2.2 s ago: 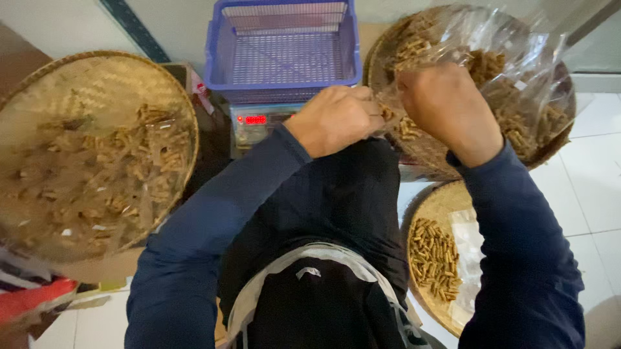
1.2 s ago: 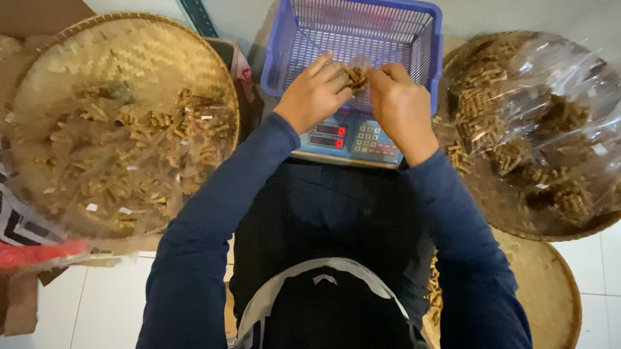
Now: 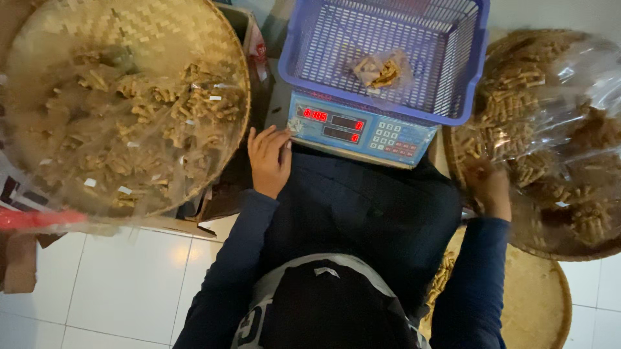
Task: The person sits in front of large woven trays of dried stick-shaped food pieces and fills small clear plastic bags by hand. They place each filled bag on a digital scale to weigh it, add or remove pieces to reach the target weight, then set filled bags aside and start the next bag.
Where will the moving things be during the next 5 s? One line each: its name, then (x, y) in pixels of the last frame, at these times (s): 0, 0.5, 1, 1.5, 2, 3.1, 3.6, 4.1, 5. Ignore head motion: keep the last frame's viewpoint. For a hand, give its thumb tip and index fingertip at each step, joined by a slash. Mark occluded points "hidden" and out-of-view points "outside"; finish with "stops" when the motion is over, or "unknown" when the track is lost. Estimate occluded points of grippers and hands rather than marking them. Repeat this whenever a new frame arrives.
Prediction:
clear plastic bag of snack sticks: (382, 73) (382, 73) (382, 73) (382, 73) (382, 73) (385, 75) (388, 72) (364, 42) hidden
left hand: (286, 142)/(287, 135) (288, 143)/(289, 136) (292, 143)/(292, 138) (287, 145)/(287, 138) (289, 142)/(288, 137) (378, 53)/(376, 44) (396, 82)/(382, 57) (340, 7)/(340, 0) (129, 49)/(117, 45)
right hand: (459, 164)/(467, 156) (482, 165)/(481, 165) (415, 104)/(412, 93) (486, 146)/(486, 141) (465, 165)/(470, 158) (488, 143)/(497, 140) (439, 147)/(440, 142) (447, 171)/(447, 169) (448, 176)/(448, 173)

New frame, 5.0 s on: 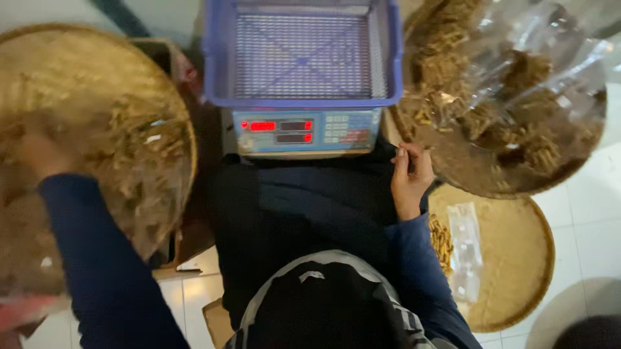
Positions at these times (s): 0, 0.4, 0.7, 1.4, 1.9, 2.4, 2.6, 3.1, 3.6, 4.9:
clear plastic bag of snack sticks: hidden hidden (539, 113) (551, 103) (552, 31) (329, 33) (314, 71) (314, 78) (314, 78) hidden
left hand: (49, 111)/(34, 111) (86, 169)/(60, 159) (245, 196)/(243, 187) (245, 184)/(243, 176) (253, 184)/(253, 178) (249, 190)/(248, 183) (247, 192)/(246, 186) (255, 189)/(254, 183) (256, 187)/(254, 179) outside
right hand: (405, 150)/(404, 148) (524, 131)/(533, 125) (597, 92)/outside (604, 74)/(611, 69) outside (369, 2)/outside (312, 92)/(306, 84) (422, 120)/(433, 113) (436, 132)/(453, 120) (436, 131)/(442, 131)

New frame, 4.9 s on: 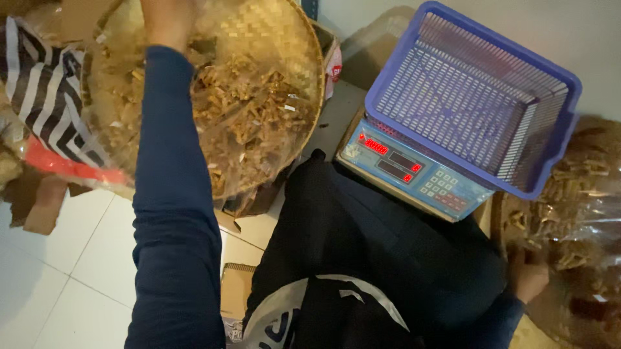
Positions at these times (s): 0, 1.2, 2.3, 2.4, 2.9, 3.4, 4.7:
clear plastic bag of snack sticks: outside outside outside outside (540, 124) (451, 135) (459, 129)
left hand: outside (333, 193)/(337, 188) (332, 185)/(336, 178) (333, 185)/(337, 178) (335, 188)/(338, 182) (337, 192)/(340, 186) (476, 137)/(463, 102)
right hand: (521, 238)/(526, 241) outside outside outside outside (440, 162)/(445, 153) (511, 223)/(515, 225)

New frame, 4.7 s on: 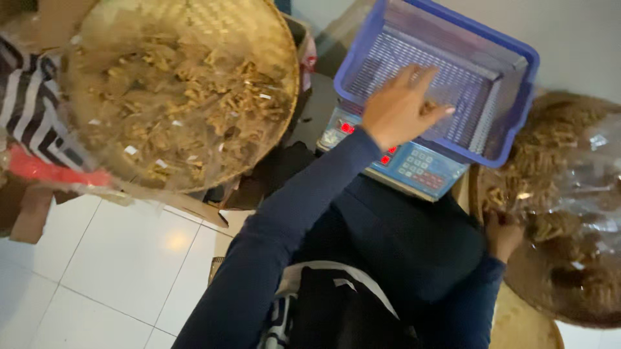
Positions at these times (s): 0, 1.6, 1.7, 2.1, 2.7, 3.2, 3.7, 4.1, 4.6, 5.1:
clear plastic bag of snack sticks: (599, 284) (599, 284) (599, 284) (599, 284) (596, 284) (620, 273) (507, 109) (424, 109) (418, 113) (418, 113)
right hand: (491, 200)/(495, 202) (493, 208)/(499, 213) (495, 209)/(500, 213) (539, 218)/(544, 217) outside outside outside (425, 133)/(423, 117) (487, 186)/(497, 185) (521, 208)/(535, 201)

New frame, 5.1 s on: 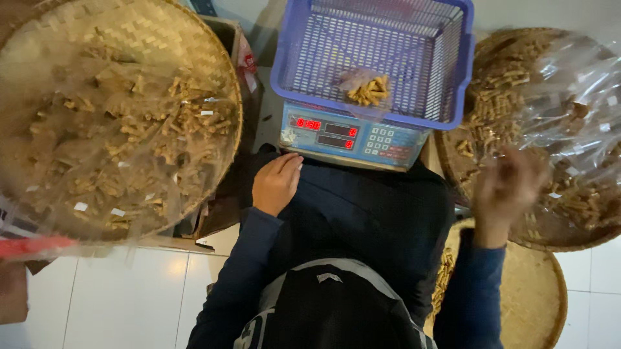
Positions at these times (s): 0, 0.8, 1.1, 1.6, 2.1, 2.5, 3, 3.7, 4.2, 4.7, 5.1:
clear plastic bag of snack sticks: (367, 90) (357, 65) (321, 139) (324, 161) (326, 165) (318, 166) (335, 194) (355, 163) (362, 55) (364, 81) (364, 81)
small bunch of snack sticks: hidden hidden hidden hidden (374, 188) (455, 173) (471, 157) hidden hidden hidden hidden
left hand: (299, 165)/(300, 158) (380, 205)/(387, 180) (315, 164)/(335, 134) (317, 166)/(326, 152) (315, 170)/(330, 156) (300, 169)/(321, 160) (316, 184)/(340, 180) (299, 170)/(347, 187) (285, 170)/(311, 167) (301, 175)/(319, 171) (303, 176)/(320, 172)
right hand: (488, 160)/(499, 150) (418, 60)/(421, 59) (392, 154)/(389, 152) (379, 184)/(379, 157) (373, 195)/(365, 175) (448, 182)/(448, 165) (468, 190)/(490, 161) (395, 145)/(402, 142) (391, 62)/(394, 63) (437, 123)/(432, 111) (502, 167)/(501, 158)

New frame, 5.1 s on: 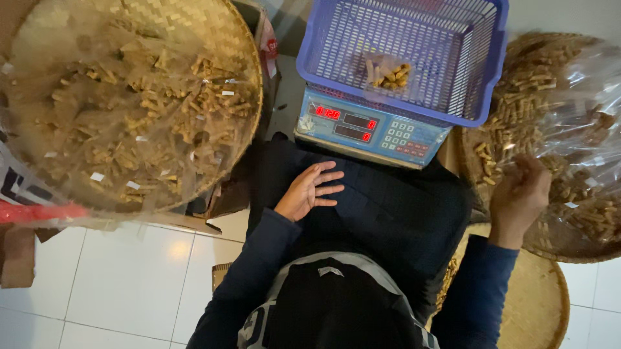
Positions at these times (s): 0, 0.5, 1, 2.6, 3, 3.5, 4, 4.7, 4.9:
clear plastic bag of snack sticks: hidden hidden hidden hidden (619, 220) (619, 220) (619, 220) (610, 171) (534, 85)
left hand: (317, 165)/(333, 164) (317, 167)/(332, 164) (316, 167)/(331, 164) (150, 6)/(152, 1) (138, 39)/(140, 22) (276, 167)/(278, 154) (295, 156)/(295, 147) (305, 157)/(304, 148) (309, 159)/(306, 149)
right hand: (521, 171)/(521, 162) (500, 163)/(513, 148) (413, 73)/(413, 70) (452, 192)/(453, 188) (461, 193)/(463, 187) outside outside outside outside

